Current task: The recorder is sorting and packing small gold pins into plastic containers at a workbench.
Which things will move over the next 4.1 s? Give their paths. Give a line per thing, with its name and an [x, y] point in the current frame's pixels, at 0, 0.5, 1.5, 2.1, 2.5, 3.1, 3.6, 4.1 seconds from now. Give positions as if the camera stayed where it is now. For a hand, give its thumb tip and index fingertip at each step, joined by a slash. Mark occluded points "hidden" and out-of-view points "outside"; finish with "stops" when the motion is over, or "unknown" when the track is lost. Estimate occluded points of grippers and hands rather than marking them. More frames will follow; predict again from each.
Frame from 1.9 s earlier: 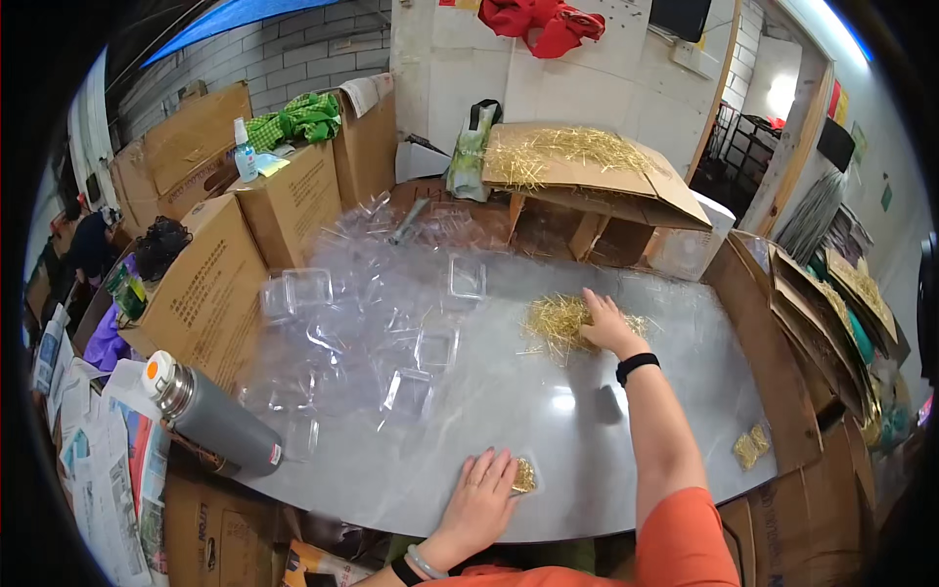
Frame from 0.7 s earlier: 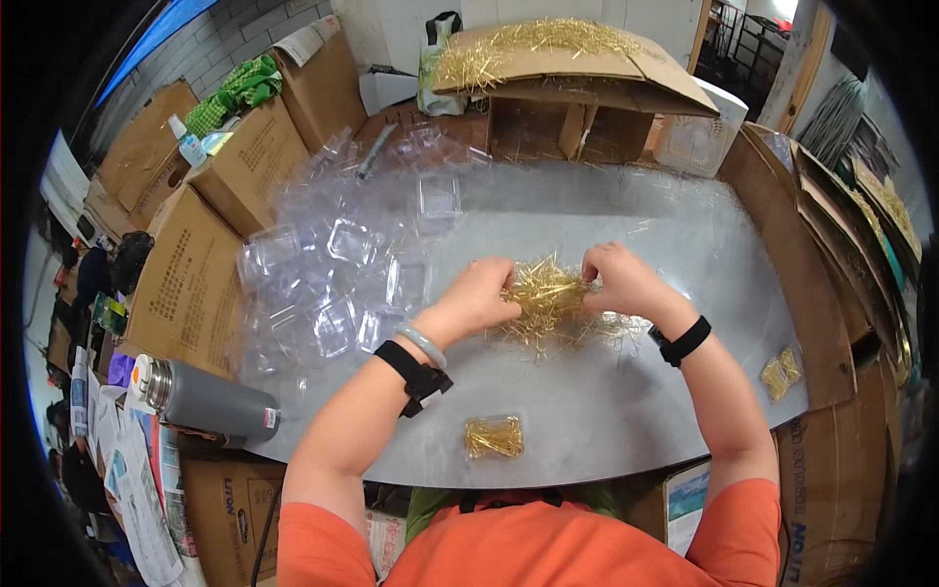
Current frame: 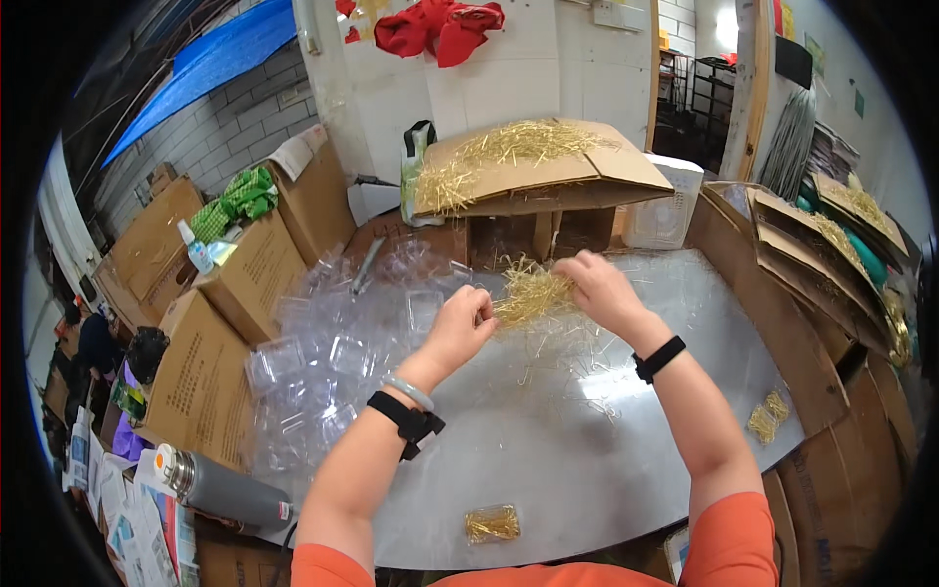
bunch of gold pins: [533, 293] [547, 265] [485, 273] [500, 265] [484, 273] [507, 250] [506, 266] [496, 284]
left hand: [494, 324]/[485, 312] [530, 297]/[514, 273] [461, 268]/[454, 242] [465, 276]/[457, 265] [439, 260]/[434, 247] [456, 248]/[453, 240] [466, 262]/[452, 261] [462, 270]/[461, 275]
right hand: [578, 285]/[560, 273] [569, 246]/[566, 222] [536, 259]/[536, 248] [553, 268]/[550, 261] [543, 270]/[541, 258] [559, 270]/[559, 261] [560, 253]/[553, 256] [496, 280]/[491, 260]

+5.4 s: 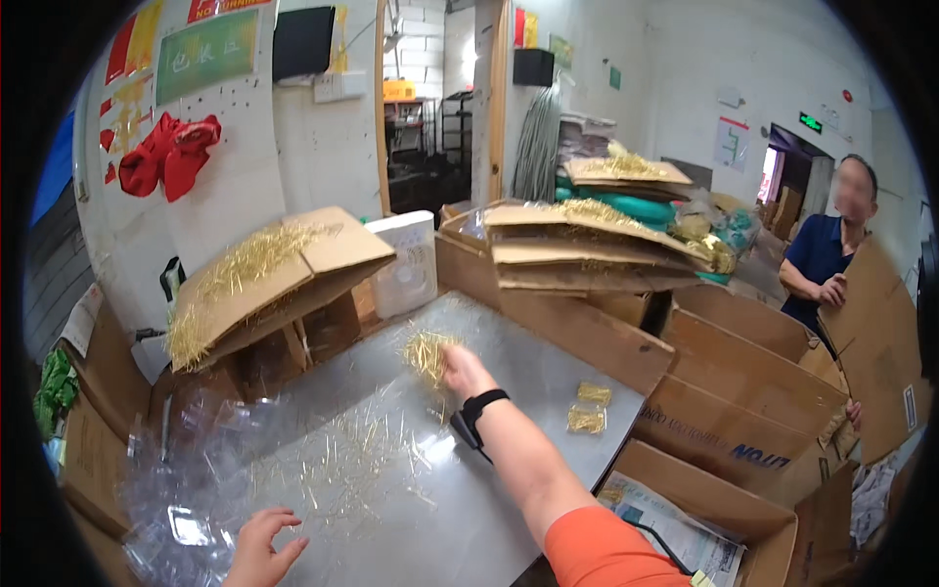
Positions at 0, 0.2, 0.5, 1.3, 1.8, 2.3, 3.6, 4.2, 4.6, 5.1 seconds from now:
bunch of gold pins: [428, 355] [445, 334] [447, 317] [410, 326] [435, 303] [377, 301] [342, 533] [377, 493] [424, 465] [443, 409]
left hand: [301, 545]/[291, 526] [302, 583]/[287, 560] outside outside outside outside outside [393, 529]/[378, 508] [395, 504]/[385, 498] [430, 483]/[420, 470]
right hand: [433, 339]/[424, 336] [452, 318]/[444, 317] [444, 310]/[439, 309] [409, 307]/[409, 302] [429, 280]/[423, 283] [377, 294]/[372, 282] [343, 544]/[331, 530] [379, 475]/[361, 460] [430, 441]/[417, 437] [442, 405]/[435, 405]

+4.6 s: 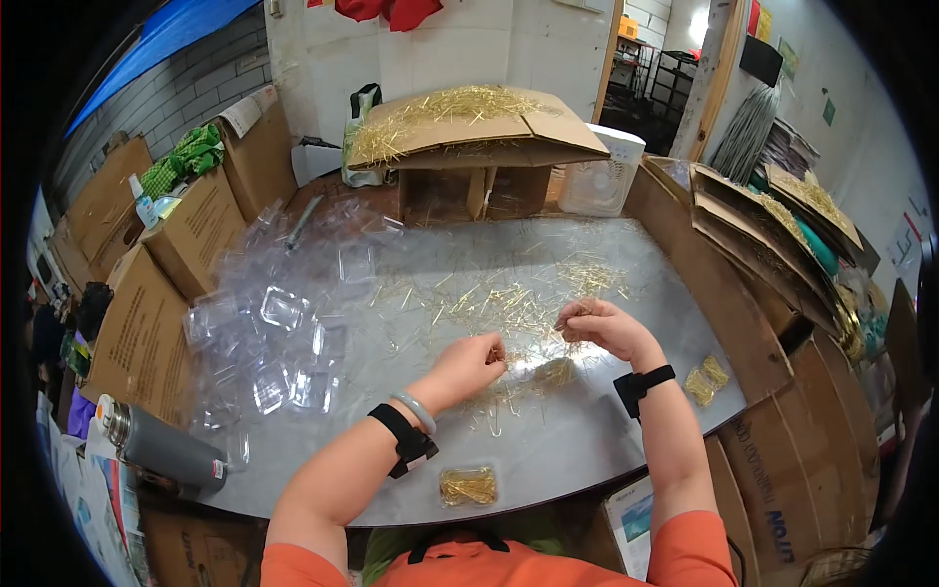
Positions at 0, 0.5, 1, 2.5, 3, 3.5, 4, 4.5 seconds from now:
bunch of gold pins: [550, 345] [592, 305] [635, 287] [667, 306] [679, 303] [685, 309] [634, 323] [444, 465]
clear plastic container of gold pins: [468, 486] [468, 486] [468, 486] [468, 486] [468, 486] [468, 486] [470, 481] [390, 459]
left hand: [505, 366]/[497, 358] [544, 365]/[539, 350] [541, 362]/[542, 341] [530, 411]/[544, 375] [527, 395]/[539, 366] [482, 517]/[483, 446] [470, 502]/[470, 456] [408, 483]/[390, 435]
right hand: [568, 326]/[557, 317] [593, 301]/[583, 299] [625, 278]/[619, 282] [662, 308]/[663, 293] [668, 301]/[665, 293] [679, 298]/[680, 292] [640, 295]/[637, 289] [492, 429]/[486, 406]

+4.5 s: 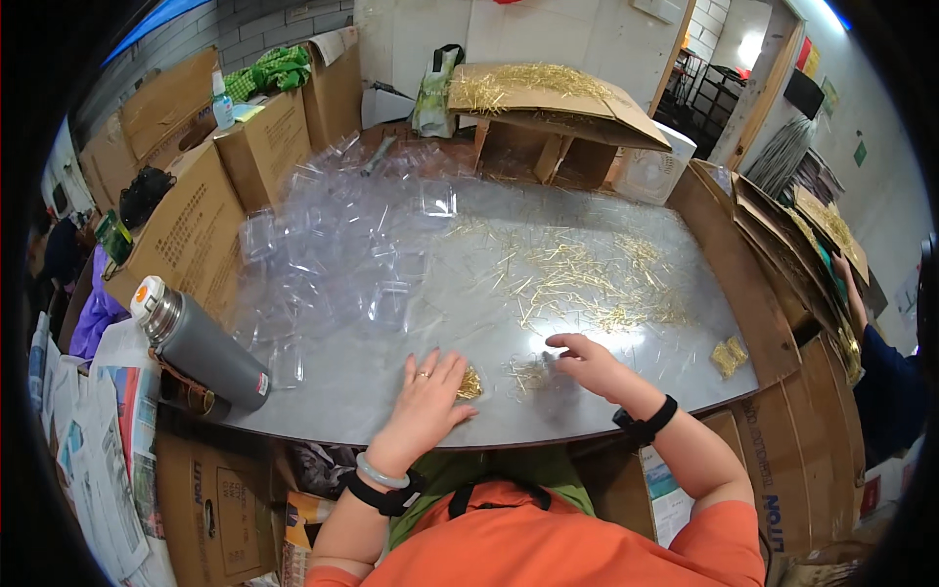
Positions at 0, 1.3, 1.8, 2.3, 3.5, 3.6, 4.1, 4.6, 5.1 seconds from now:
bunch of gold pins: [528, 376] [528, 376] [553, 392] hidden hidden hidden [526, 365] [548, 366] [548, 366]
clear plastic container of gold pins: [465, 382] [458, 380] [458, 380] [458, 380] [458, 380] [458, 380] [458, 380] [510, 399] [675, 402]
left hand: [473, 411]/[464, 359] [458, 488]/[457, 471] [440, 483]/[439, 474] [453, 476]/[449, 474] [463, 493]/[473, 485] [462, 492]/[471, 487] [453, 437]/[447, 396] [492, 431]/[491, 379] [556, 443]/[569, 382]
right hand: [560, 364]/[553, 344] [555, 390]/[566, 362] [516, 410]/[524, 373] [527, 413]/[532, 391] [535, 395]/[537, 367] [535, 401]/[534, 374] [524, 398]/[522, 370] [525, 402]/[520, 402] [690, 413]/[680, 417]

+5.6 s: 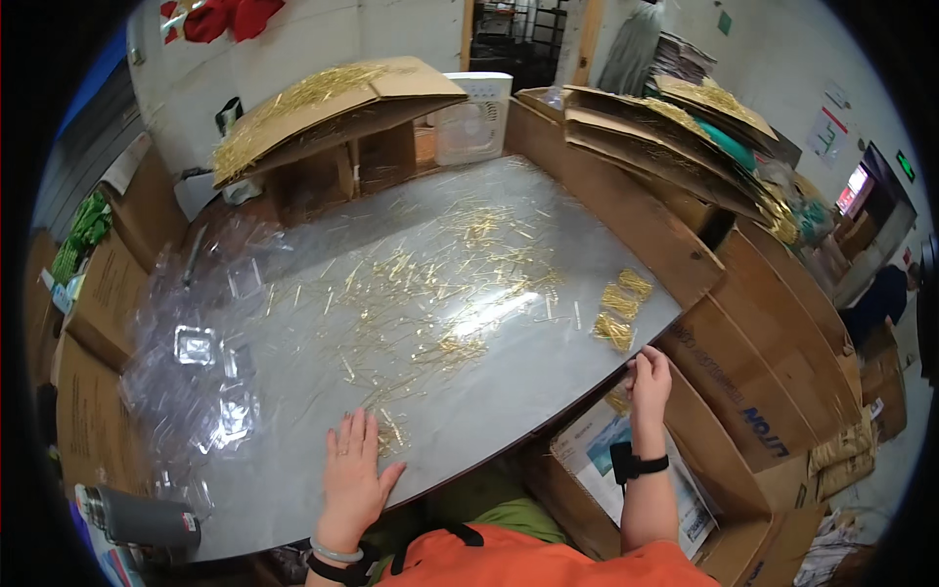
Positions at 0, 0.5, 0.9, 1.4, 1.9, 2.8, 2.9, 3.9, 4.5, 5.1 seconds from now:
bunch of gold pins: [387, 433] [368, 458] [374, 467] [377, 467] [375, 470] [379, 460] [378, 461] [376, 474] [347, 482] [355, 466]
left hand: [401, 468]/[372, 419] [395, 485]/[364, 441] [396, 487]/[367, 442] [392, 475]/[367, 438] [401, 479]/[347, 431] [387, 488]/[381, 452] [387, 487]/[382, 452] [387, 488]/[367, 448] [367, 495]/[346, 459] [382, 483]/[363, 443]
right hand: [641, 353]/[638, 348] [411, 470]/[397, 437] [411, 431]/[390, 408] [444, 417]/[418, 391] [391, 433]/[370, 427] [411, 446]/[400, 418] [411, 445]/[399, 416] [396, 492]/[376, 446] [391, 489]/[366, 450] [389, 476]/[364, 425]

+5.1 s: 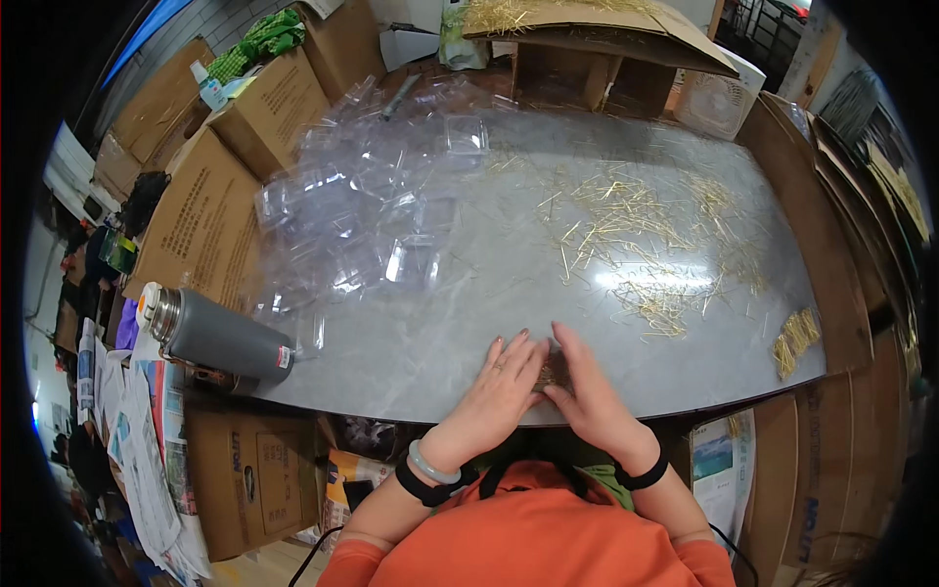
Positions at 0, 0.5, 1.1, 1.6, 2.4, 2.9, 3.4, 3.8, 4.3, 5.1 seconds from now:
left hand: [537, 396]/[544, 349] [540, 397]/[542, 359] [542, 399]/[540, 367] [544, 402]/[542, 366] [543, 392]/[519, 324] [541, 390]/[528, 334] [542, 391]/[526, 334] [542, 394]/[521, 332] [539, 391]/[520, 328] [542, 388]/[526, 324]
right hand: [552, 393]/[561, 331] [567, 406]/[569, 351] [569, 267]/[552, 249] [616, 291]/[597, 269] [563, 280]/[586, 292] [593, 283]/[587, 269] [559, 337]/[553, 315] [543, 331]/[513, 298] [561, 353]/[539, 322] [555, 345]/[556, 330]

